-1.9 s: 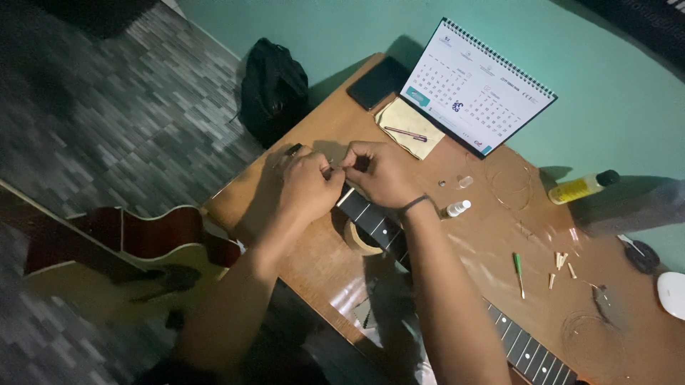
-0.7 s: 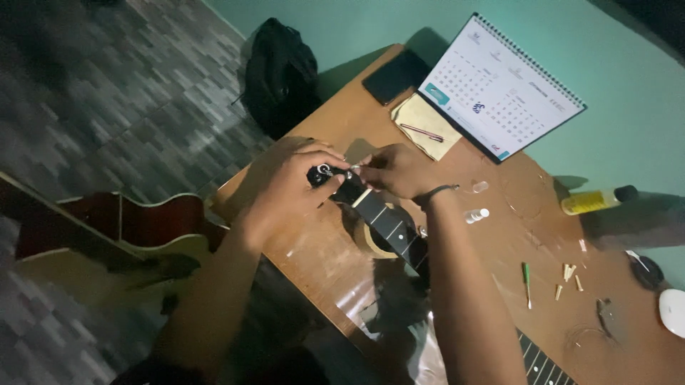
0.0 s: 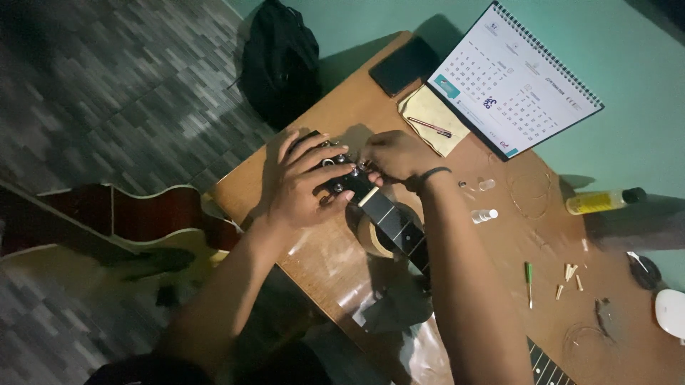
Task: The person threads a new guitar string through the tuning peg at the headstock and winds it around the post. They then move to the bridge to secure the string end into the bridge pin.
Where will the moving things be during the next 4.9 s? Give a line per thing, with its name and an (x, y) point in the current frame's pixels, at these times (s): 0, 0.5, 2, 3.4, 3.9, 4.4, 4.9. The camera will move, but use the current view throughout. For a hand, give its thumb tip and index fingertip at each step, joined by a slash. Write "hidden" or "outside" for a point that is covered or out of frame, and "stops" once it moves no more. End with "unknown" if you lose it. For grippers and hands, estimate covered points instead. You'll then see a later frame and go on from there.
right hand: (360, 153)/(363, 162) (366, 172)/(355, 160) (363, 186)/(362, 178) (374, 187)/(361, 172) (356, 164)/(358, 175) (359, 166)/(361, 176) (370, 158)/(363, 169)

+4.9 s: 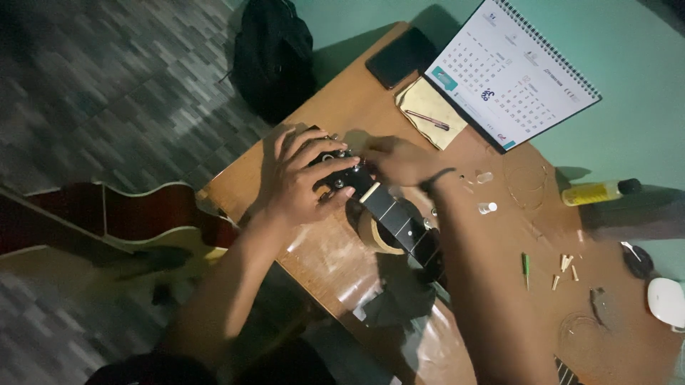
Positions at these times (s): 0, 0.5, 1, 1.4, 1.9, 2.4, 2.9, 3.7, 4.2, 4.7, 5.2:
right hand: (368, 150)/(360, 161) (367, 151)/(369, 162) (354, 156)/(362, 163) (374, 153)/(371, 168) (368, 168)/(367, 165) (358, 161)/(360, 159) (357, 158)/(358, 154) (360, 157)/(357, 151) (354, 155)/(352, 149) (352, 154)/(347, 146) (356, 152)/(354, 150)

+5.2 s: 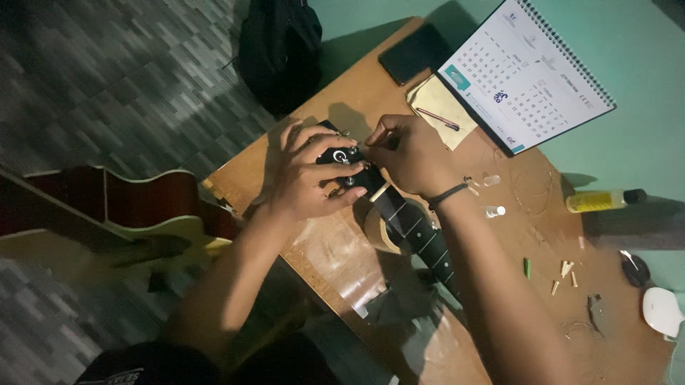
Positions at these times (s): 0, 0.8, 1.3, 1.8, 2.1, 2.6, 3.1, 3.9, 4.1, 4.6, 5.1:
thin metal guitar string: hidden hidden hidden (373, 168) hidden hidden hidden (370, 168) (369, 175) (403, 253) outside
left hand: (367, 189)/(362, 170) (366, 188)/(348, 168) (364, 191)/(365, 159) (367, 194)/(368, 156) (367, 193)/(367, 151) (367, 192)/(360, 166) (369, 193)/(376, 162) (367, 195)/(365, 163) (367, 197)/(362, 162) (394, 267)/(399, 256) (312, 200)/(319, 217)
right hand: (367, 149)/(365, 147) (370, 160)/(363, 138) (372, 172)/(370, 169) (378, 174)/(374, 173) (378, 174)/(372, 169) (376, 183)/(370, 176) (395, 180)/(389, 172) (379, 175)/(374, 174) (372, 182)/(367, 179) (404, 282)/(426, 251) outside

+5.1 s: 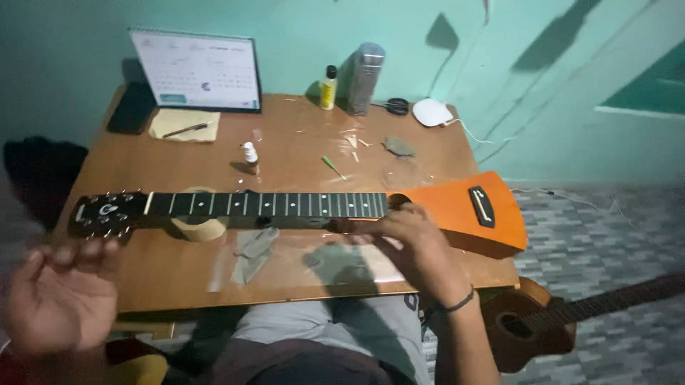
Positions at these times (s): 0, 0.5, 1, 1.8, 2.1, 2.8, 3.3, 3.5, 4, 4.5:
green-handled screwdriver: (333, 167) (333, 167) (333, 167) (352, 133) (510, 174) (485, 182) (468, 187) (467, 188) (464, 189) (464, 179)
thin metal guitar string: (348, 234) hidden hidden hidden hidden hidden hidden (446, 174) hidden hidden
left hand: (37, 257)/(43, 259) (275, 216)/(262, 186) (342, 216)/(338, 223) (347, 209)/(343, 207) (352, 187)/(342, 170) (486, 187)/(486, 175) (471, 193)/(467, 193) (470, 197)/(465, 190) (466, 195)/(461, 199) (455, 187)/(456, 188)
right hand: (367, 238)/(357, 234) (348, 249)/(343, 243) (358, 183)/(349, 185) (349, 141)/(348, 143) (497, 170)/(500, 165) (478, 184)/(471, 182) (471, 185)/(468, 181) (467, 188)/(466, 184) (463, 189)/(464, 185) (479, 180)/(479, 170)

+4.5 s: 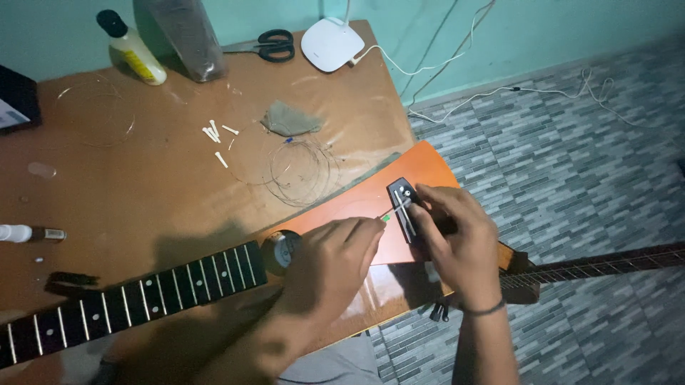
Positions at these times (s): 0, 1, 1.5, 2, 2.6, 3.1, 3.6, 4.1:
green-handled screwdriver: (392, 213) (346, 212) (304, 251) outside outside outside outside outside
white bridge pin: (408, 194) (428, 183) (438, 178) (210, 172) (86, 234) stops
left hand: (377, 231)/(378, 234) (336, 211)/(334, 189) (320, 224)/(321, 197) outside/(68, 358) outside outside outside outside
right hand: (417, 209)/(417, 189) (399, 205)/(398, 198) (447, 186)/(444, 185) (202, 175)/(218, 175) (6, 263)/(73, 264) (149, 142)/(181, 174) (146, 209)/(160, 201) outside

